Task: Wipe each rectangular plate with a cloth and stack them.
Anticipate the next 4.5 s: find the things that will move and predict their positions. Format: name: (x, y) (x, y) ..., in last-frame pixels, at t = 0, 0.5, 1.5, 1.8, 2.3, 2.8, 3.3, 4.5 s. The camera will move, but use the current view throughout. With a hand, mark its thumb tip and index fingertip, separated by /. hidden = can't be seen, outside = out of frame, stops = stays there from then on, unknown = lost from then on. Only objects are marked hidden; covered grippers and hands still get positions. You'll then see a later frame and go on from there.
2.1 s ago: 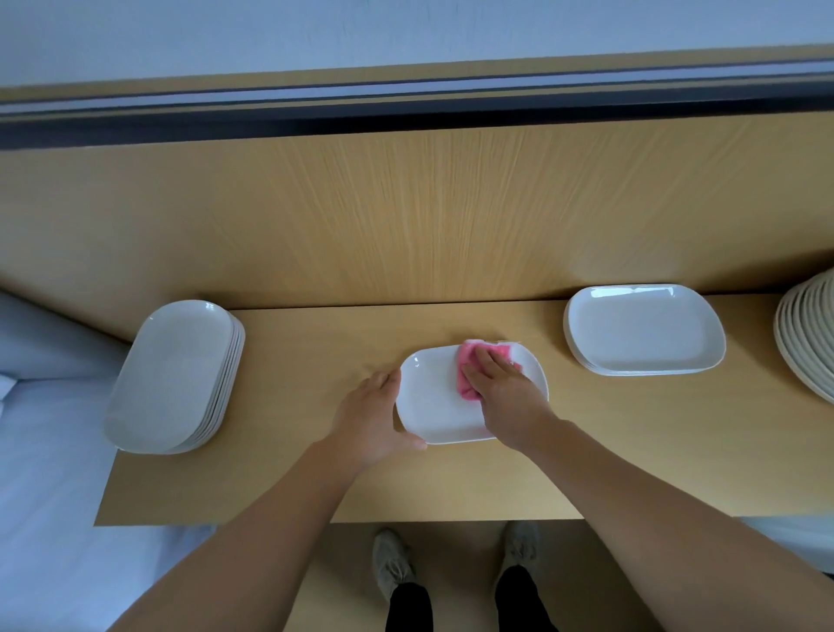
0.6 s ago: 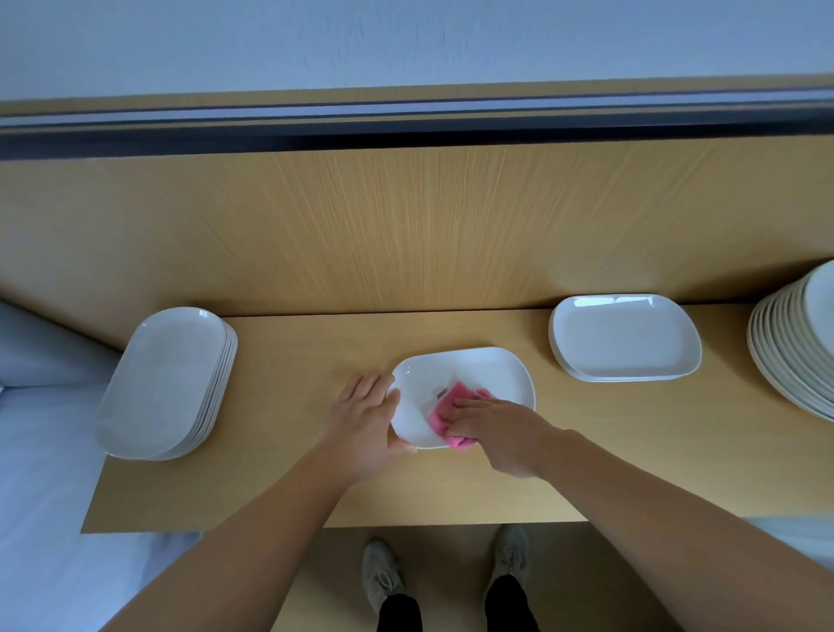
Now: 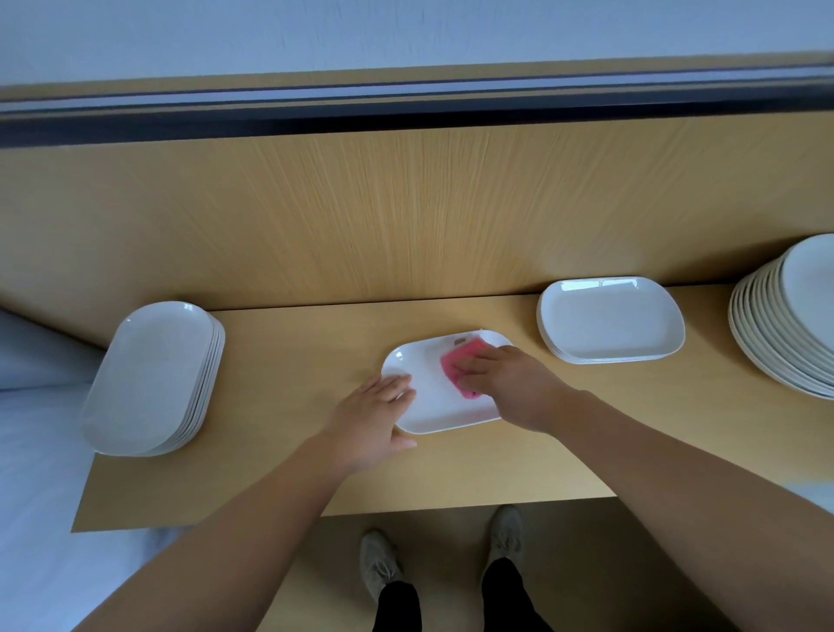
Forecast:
pink cloth: (467, 364) (468, 347) (490, 409) (514, 387) (518, 357) (511, 290) (478, 302) (429, 307)
white rectangular plate: (450, 382) (447, 381) (453, 380) (452, 380) (457, 359) (460, 353) (437, 353) (423, 357)
left hand: (419, 429)/(419, 375) (421, 423)/(420, 378) (420, 423)/(417, 380) (416, 420)/(422, 387) (408, 407)/(422, 390) (413, 350)/(409, 346) (388, 335)/(394, 327) (383, 348)/(381, 334)
right hand: (503, 397)/(475, 401) (485, 381)/(462, 371) (506, 416)/(476, 412) (534, 394)/(506, 392) (538, 364)/(515, 368) (533, 300)/(510, 299) (499, 314)/(478, 311) (449, 329)/(416, 311)

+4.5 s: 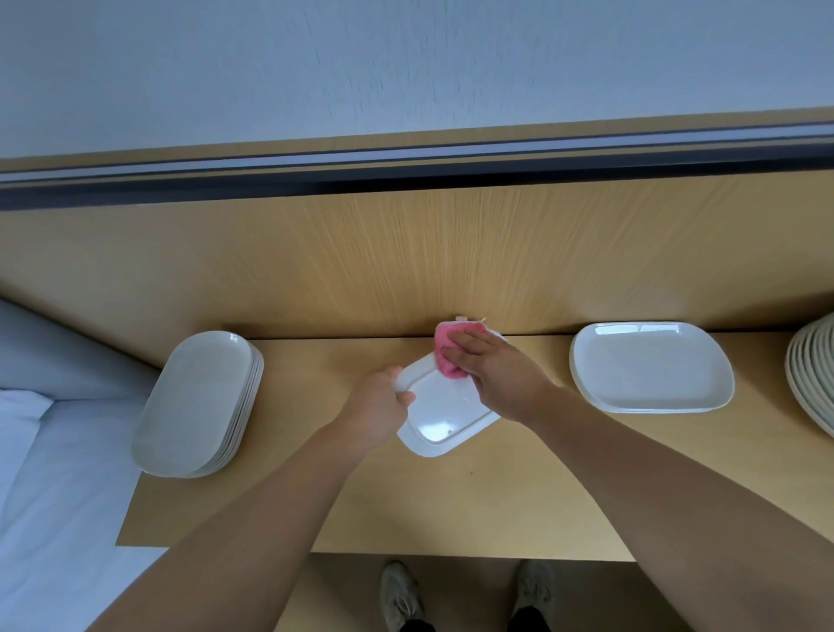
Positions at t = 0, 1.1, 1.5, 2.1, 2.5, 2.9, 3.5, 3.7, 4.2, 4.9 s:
pink cloth: (457, 347) (507, 398) (455, 436) (490, 421) (444, 416) (494, 379) (456, 439) (477, 433) (516, 378) (439, 334)
white rectangular plate: (450, 397) (453, 404) (456, 404) (449, 405) (458, 405) (454, 409) (459, 403) (464, 403) (469, 394) (350, 350)
left hand: (410, 386)/(409, 372) (405, 399)/(408, 397) (407, 405)/(408, 417) (399, 406)/(402, 419) (410, 406)/(419, 414) (408, 408)/(409, 416) (410, 404)/(412, 414) (416, 405)/(420, 413) (427, 408)/(427, 412) (291, 424)/(298, 403)
right hand: (477, 370)/(444, 350) (506, 430)/(491, 393) (453, 490)/(434, 449) (507, 464)/(481, 452) (467, 462)/(429, 431) (495, 399)/(470, 385) (474, 490)/(443, 471) (492, 475)/(468, 464) (544, 404)/(517, 393) (468, 350)/(438, 335)

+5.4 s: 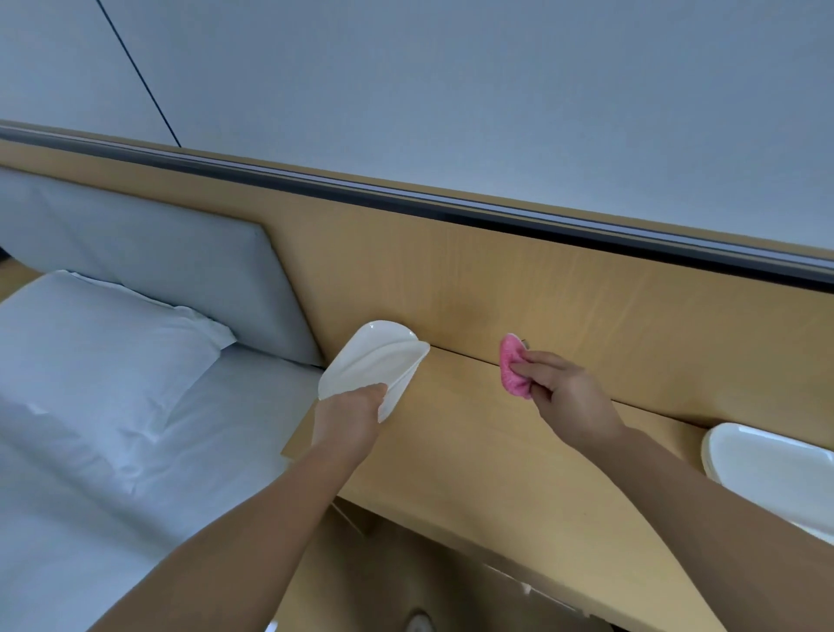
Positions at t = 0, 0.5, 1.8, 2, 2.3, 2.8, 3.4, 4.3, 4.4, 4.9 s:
pink cloth: (515, 365) (505, 381) outside outside outside outside outside (671, 446) (676, 453) (685, 466)
white rectangular plate: (373, 382) (374, 370) (346, 368) stops
white rectangular plate: (782, 478) (782, 478) (782, 478) (782, 478) (788, 483) (787, 478) (739, 468) (590, 458) (595, 461) (597, 475)
left hand: (373, 398)/(382, 376) (357, 413)/(375, 403) (673, 449)/(662, 450) (712, 448)/(693, 449) (716, 444)/(695, 444) (710, 439)/(692, 430) (654, 424)/(653, 434) (519, 426)/(521, 437) (524, 428)/(524, 438) (528, 437)/(524, 445)
right hand: (533, 391)/(512, 371) (525, 408)/(501, 386) outside outside outside outside outside (694, 476)/(667, 445) (701, 483)/(672, 452) (711, 495)/(682, 465)

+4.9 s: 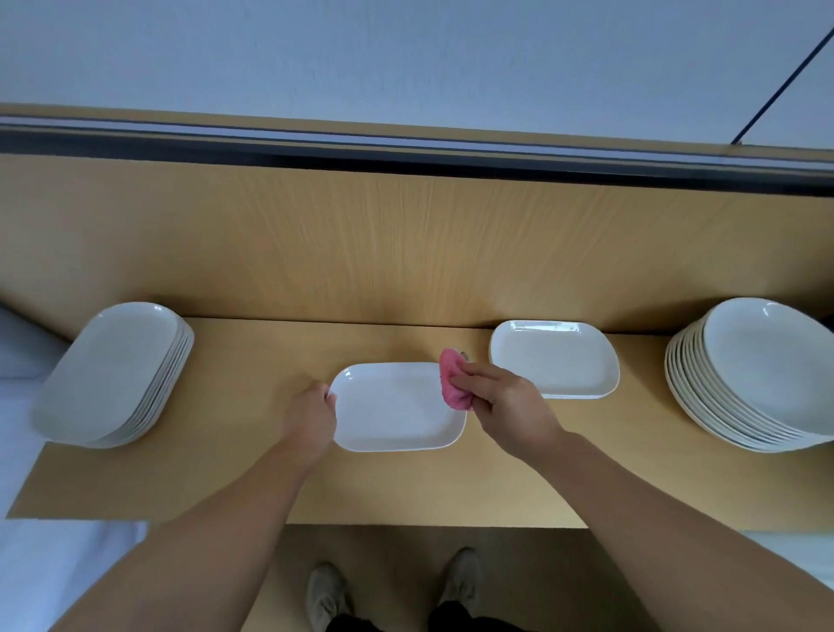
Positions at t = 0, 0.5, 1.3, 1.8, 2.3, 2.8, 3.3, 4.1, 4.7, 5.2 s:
pink cloth: (455, 379) (413, 374) (397, 379) (352, 395) (359, 414) (419, 418) (381, 380) (430, 405) (417, 418) (444, 392)
left hand: (327, 391)/(327, 400) (338, 418)/(323, 379) (338, 437)/(331, 373) (342, 438)/(338, 384) (344, 433)/(338, 371) (345, 431)/(338, 373) (356, 426)/(361, 392) (356, 422)/(357, 392) (349, 426)/(357, 396) (333, 417)/(359, 390)
right hand: (478, 398)/(450, 380) (434, 380)/(409, 372) (385, 409)/(389, 359) (350, 428)/(329, 385) (379, 437)/(349, 439) (449, 435)/(421, 447) (398, 405)/(368, 391) (439, 430)/(424, 408) (451, 429)/(428, 431) (459, 396)/(452, 408)

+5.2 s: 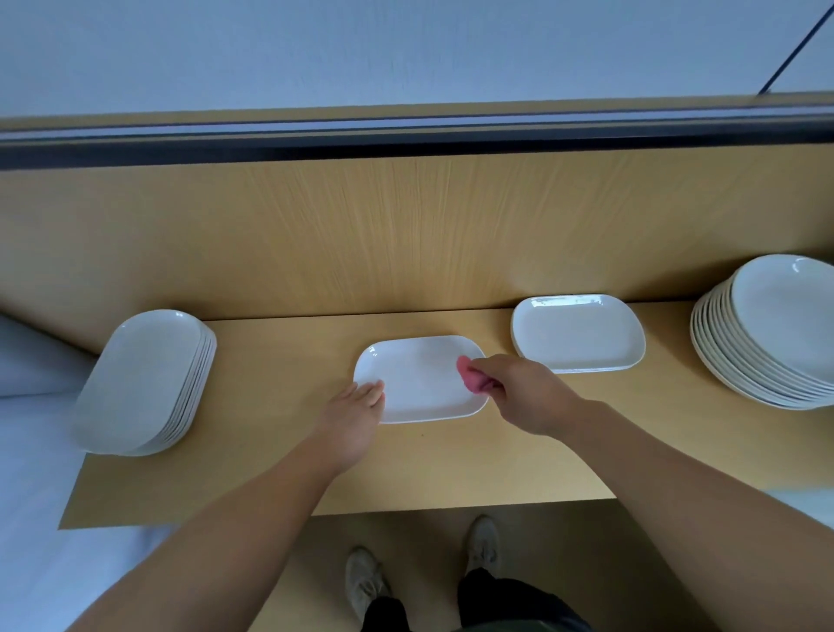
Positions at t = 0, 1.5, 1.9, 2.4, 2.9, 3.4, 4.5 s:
pink cloth: (473, 375) (434, 336) (379, 341) (368, 353) (434, 341) (454, 378) (437, 403)
white rectangular plate: (421, 379) (397, 369) (390, 383) (398, 383) (400, 385) stops
left hand: (363, 408)/(385, 379) (363, 362)/(361, 347) (356, 373)/(349, 374) (356, 378)/(355, 371) (356, 376)/(349, 366) (354, 380)/(348, 373) (361, 387)/(356, 386)
right hand: (489, 377)/(482, 390) (454, 350)/(428, 330) (414, 365)/(379, 342) (369, 365)/(356, 350) (442, 347)/(425, 341) (452, 395)/(446, 366) (444, 444)/(420, 408)

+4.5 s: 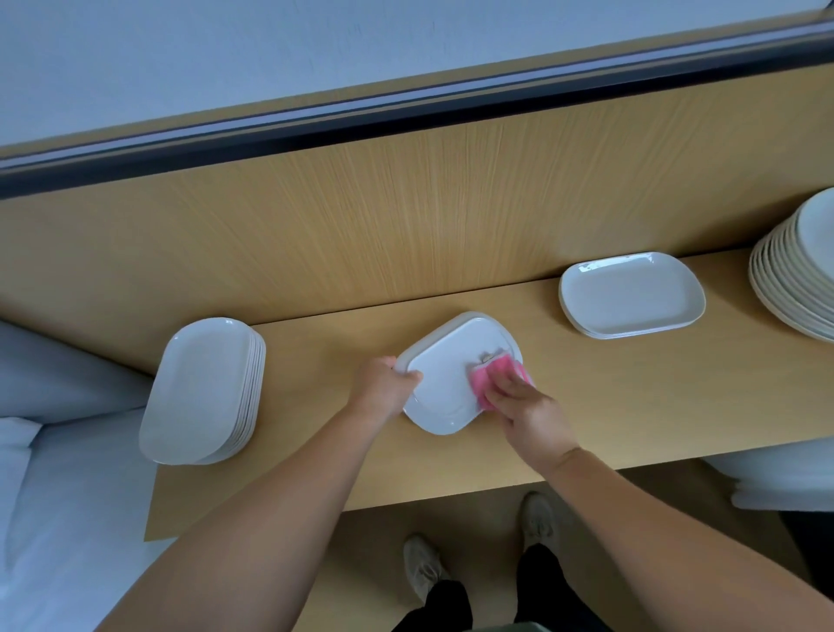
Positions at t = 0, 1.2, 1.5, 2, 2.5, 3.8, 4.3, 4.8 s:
pink cloth: (496, 381) (450, 353) (467, 346) (517, 304) (437, 282) (313, 341) (401, 319) (660, 298)
white rectangular plate: (459, 373) (465, 360) (467, 367) (469, 356) (380, 345) (202, 391) stops
left hand: (419, 372)/(412, 373) (423, 364)/(426, 368) (421, 377)/(425, 376) (436, 365)/(431, 363) (351, 378)/(349, 367) (209, 443)/(221, 451) (297, 382)/(298, 368) (525, 315)/(518, 306)
right hand: (508, 421)/(481, 388) (477, 393)/(439, 370) (481, 367)/(450, 351) (532, 316)/(513, 303) (451, 286)/(424, 277) (334, 354)/(307, 337) (420, 334)/(396, 319) (671, 310)/(654, 275)

